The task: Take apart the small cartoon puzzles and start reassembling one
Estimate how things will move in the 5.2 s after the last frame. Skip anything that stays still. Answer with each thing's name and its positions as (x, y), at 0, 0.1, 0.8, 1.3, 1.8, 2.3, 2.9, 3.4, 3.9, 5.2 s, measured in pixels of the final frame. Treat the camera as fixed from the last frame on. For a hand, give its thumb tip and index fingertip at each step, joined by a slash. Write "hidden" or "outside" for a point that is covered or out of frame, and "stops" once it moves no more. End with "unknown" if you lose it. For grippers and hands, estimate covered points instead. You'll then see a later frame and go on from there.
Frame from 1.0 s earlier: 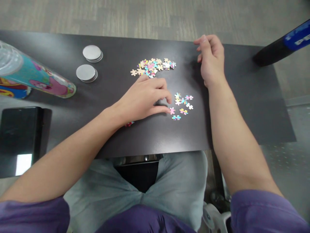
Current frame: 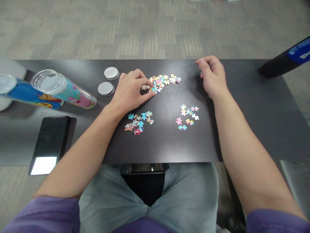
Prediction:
teal puzzle piece: (154, 89) (154, 90) (164, 102) (166, 105) (183, 111) (183, 111) (183, 111) hidden hidden hidden
yellow and blue puzzle piece: hidden hidden hidden hidden (151, 91) (156, 94) (168, 108) (184, 108) hidden hidden
pale green puzzle piece: hidden hidden hidden hidden hidden hidden hidden hidden (159, 100) (140, 121)
left hand: (151, 94)/(151, 90) (151, 94)/(152, 91) (154, 94)/(157, 91) (147, 87)/(148, 89) (152, 95)/(150, 92) (155, 96)/(154, 94) (151, 89)/(150, 88) (153, 96)/(150, 95) (154, 102)/(155, 99) (159, 97)/(160, 95)
right hand: (198, 62)/(196, 65) (197, 62)/(196, 65) (184, 69)/(188, 67) (160, 105)/(167, 70) (172, 102)/(179, 69) (169, 100)/(175, 70) (160, 108)/(164, 67) (171, 103)/(175, 68) (170, 101)/(177, 70) (167, 98)/(162, 90)

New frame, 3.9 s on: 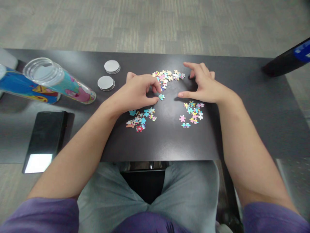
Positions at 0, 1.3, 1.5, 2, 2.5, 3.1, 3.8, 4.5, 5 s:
pale green puzzle piece: (161, 96) (141, 117) stops
dark blue puzzle piece: hidden (162, 91) (159, 93) (160, 95) (146, 115) stops
red and white puzzle piece: hidden (167, 88) (167, 88) (166, 95) (164, 98) (151, 111) stops
pastel puzzle piece: hidden hidden hidden hidden hidden (151, 87) (158, 100) (184, 103) (184, 103)
left hand: (156, 99)/(157, 95) (161, 93)/(163, 91) (158, 95)/(161, 94) (157, 92)/(154, 92) (153, 103)/(150, 94) (147, 88)/(146, 87) (149, 87)/(152, 82) (153, 89)/(153, 87) (151, 95)/(158, 95)
right hand: (173, 97)/(181, 65) (169, 95)/(164, 86) (170, 95)/(166, 89) (170, 98)/(165, 96) (163, 97)/(162, 83) (159, 95)/(160, 80) (155, 96)/(156, 80) (176, 94)/(184, 66) (171, 90)/(170, 82)

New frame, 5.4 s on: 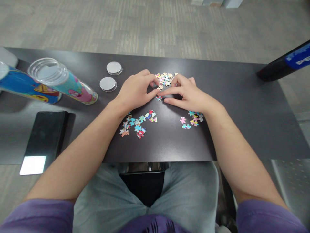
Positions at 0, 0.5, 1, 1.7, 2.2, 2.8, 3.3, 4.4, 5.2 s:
pink and blue puzzle piece: (159, 98) (179, 102) hidden hidden hidden hidden hidden hidden hidden
light blue patterned puzzle piece: hidden (163, 93) (164, 100) (178, 101) (178, 102) hidden hidden hidden hidden
pink puzzle piece: hidden hidden hidden hidden (166, 92) (165, 96) (159, 93) stops
magenta puzzle piece: hidden hidden hidden hidden hidden hidden (169, 95) (168, 92) (176, 94)
left hand: (154, 90)/(157, 88) (158, 93)/(160, 92) (156, 88)/(160, 86) (160, 96)/(164, 92) (162, 99)/(167, 92) (165, 99)/(163, 97) (158, 95)/(163, 89) (162, 98)/(168, 93) (154, 93)/(157, 93)
right hand: (163, 101)/(158, 97) (177, 96)/(178, 93) (161, 100)/(165, 86) (174, 100)/(180, 78) (169, 97)/(171, 81) (165, 99)/(167, 91) (168, 99)/(173, 93) (168, 91)/(171, 92) (173, 92)/(175, 92)

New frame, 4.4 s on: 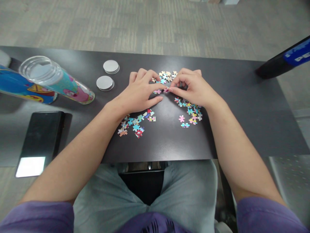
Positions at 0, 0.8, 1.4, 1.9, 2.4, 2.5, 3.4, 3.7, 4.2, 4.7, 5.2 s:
pink puzzle piece: (157, 92) (157, 92) (157, 92) (163, 104) hidden hidden hidden hidden hidden hidden hidden
cream and green puzzle piece: (167, 89) (167, 89) (167, 89) (167, 89) (166, 89) (163, 92) (150, 112) stops
magenta puzzle piece: (166, 91) (174, 92) (178, 99) hidden hidden hidden hidden hidden hidden hidden hidden
teal patterned puzzle piece: hidden hidden hidden hidden hidden hidden (163, 93) (163, 95) (183, 94) hidden hidden
yellow and pink puzzle piece: hidden hidden hidden hidden hidden hidden hidden hidden (162, 88) (163, 90) (163, 98)
left hand: (160, 97)/(166, 91) (152, 92)/(156, 92) (156, 88)/(155, 90) (161, 82)/(158, 84) (156, 78)/(155, 75) (154, 76)/(152, 74) (161, 96)/(165, 89) (156, 91)/(161, 81) (156, 92)/(160, 90) (161, 93)/(163, 89) (159, 91)/(160, 91)
right hand: (166, 89)/(169, 90) (171, 90)/(174, 91) (174, 96)/(176, 85) (161, 103)/(161, 85) (170, 94)/(166, 89) (167, 98)/(162, 93) (167, 91)/(164, 86) (166, 94)/(160, 93) (176, 90)/(179, 94) (167, 94)/(163, 91) (164, 92)/(162, 89)

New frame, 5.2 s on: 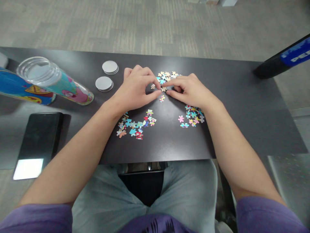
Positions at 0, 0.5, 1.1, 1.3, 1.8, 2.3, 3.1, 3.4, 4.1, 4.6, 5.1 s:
yellow and pink puzzle piece: (162, 98) (162, 98) (162, 98) (162, 98) (172, 101) (181, 100) hidden hidden hidden hidden hidden
multicolored puzzle piece: (164, 89) (167, 93) (169, 95) (180, 97) hidden hidden hidden hidden hidden hidden hidden
blue and white puzzle piece: hidden hidden hidden hidden hidden (158, 89) (161, 97) (155, 107) (151, 109) stops
turquoise puzzle piece: hidden hidden hidden hidden hidden hidden hidden (162, 82) (153, 103) stops
yellow puzzle piece: hidden hidden hidden hidden hidden hidden hidden hidden (153, 78) (152, 85) (154, 89)
left hand: (158, 92)/(159, 91) (156, 85)/(157, 87) (159, 88)/(159, 89) (156, 86)/(157, 88) (153, 82)/(152, 86) (156, 90)/(156, 89) (158, 97)/(159, 96) (157, 106)/(155, 92) (150, 85)/(154, 82) (149, 86)/(151, 86) (149, 82)/(156, 82)
right hand: (163, 92)/(161, 89) (165, 94)/(168, 92) (166, 92)/(172, 85) (174, 93)/(180, 82) (170, 98)/(176, 81) (173, 85)/(179, 79) (172, 84)/(173, 78) (164, 90)/(164, 83) (157, 110)/(153, 106) (165, 92)/(158, 83) (160, 97)/(154, 93)

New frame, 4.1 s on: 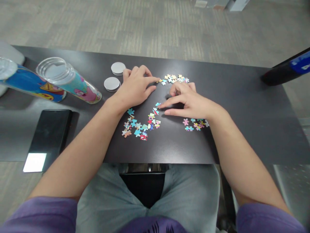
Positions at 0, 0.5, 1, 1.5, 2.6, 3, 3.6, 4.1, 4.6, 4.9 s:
yellow puzzle piece: (160, 81) (158, 88) (161, 92) (185, 98) (185, 98) hidden hidden hidden hidden hidden
light blue puzzle piece: (164, 83) (164, 83) (164, 83) (167, 90) (162, 102) (161, 107) hidden hidden hidden hidden
turquoise puzzle piece: hidden hidden hidden hidden hidden hidden (167, 90) (167, 91) (164, 93) (159, 106)
cream puzzle piece: hidden hidden hidden hidden hidden hidden (171, 91) (172, 91) (171, 98) (169, 101)
left hand: (156, 87)/(159, 85) (155, 88)/(156, 88) (155, 84)/(161, 84) (160, 90)/(166, 92) (161, 90)/(160, 101) (163, 106)/(159, 103) (163, 107)/(164, 98) (163, 94)/(166, 92) (163, 92)/(161, 94) (160, 101)/(158, 94)
right hand: (162, 112)/(158, 108) (170, 94)/(164, 85) (165, 99)/(159, 95) (182, 91)/(187, 98) (185, 89)/(184, 83) (181, 89)/(176, 81) (174, 97)/(170, 90) (172, 93)/(170, 91) (175, 95)/(176, 94) (170, 99)/(173, 96)

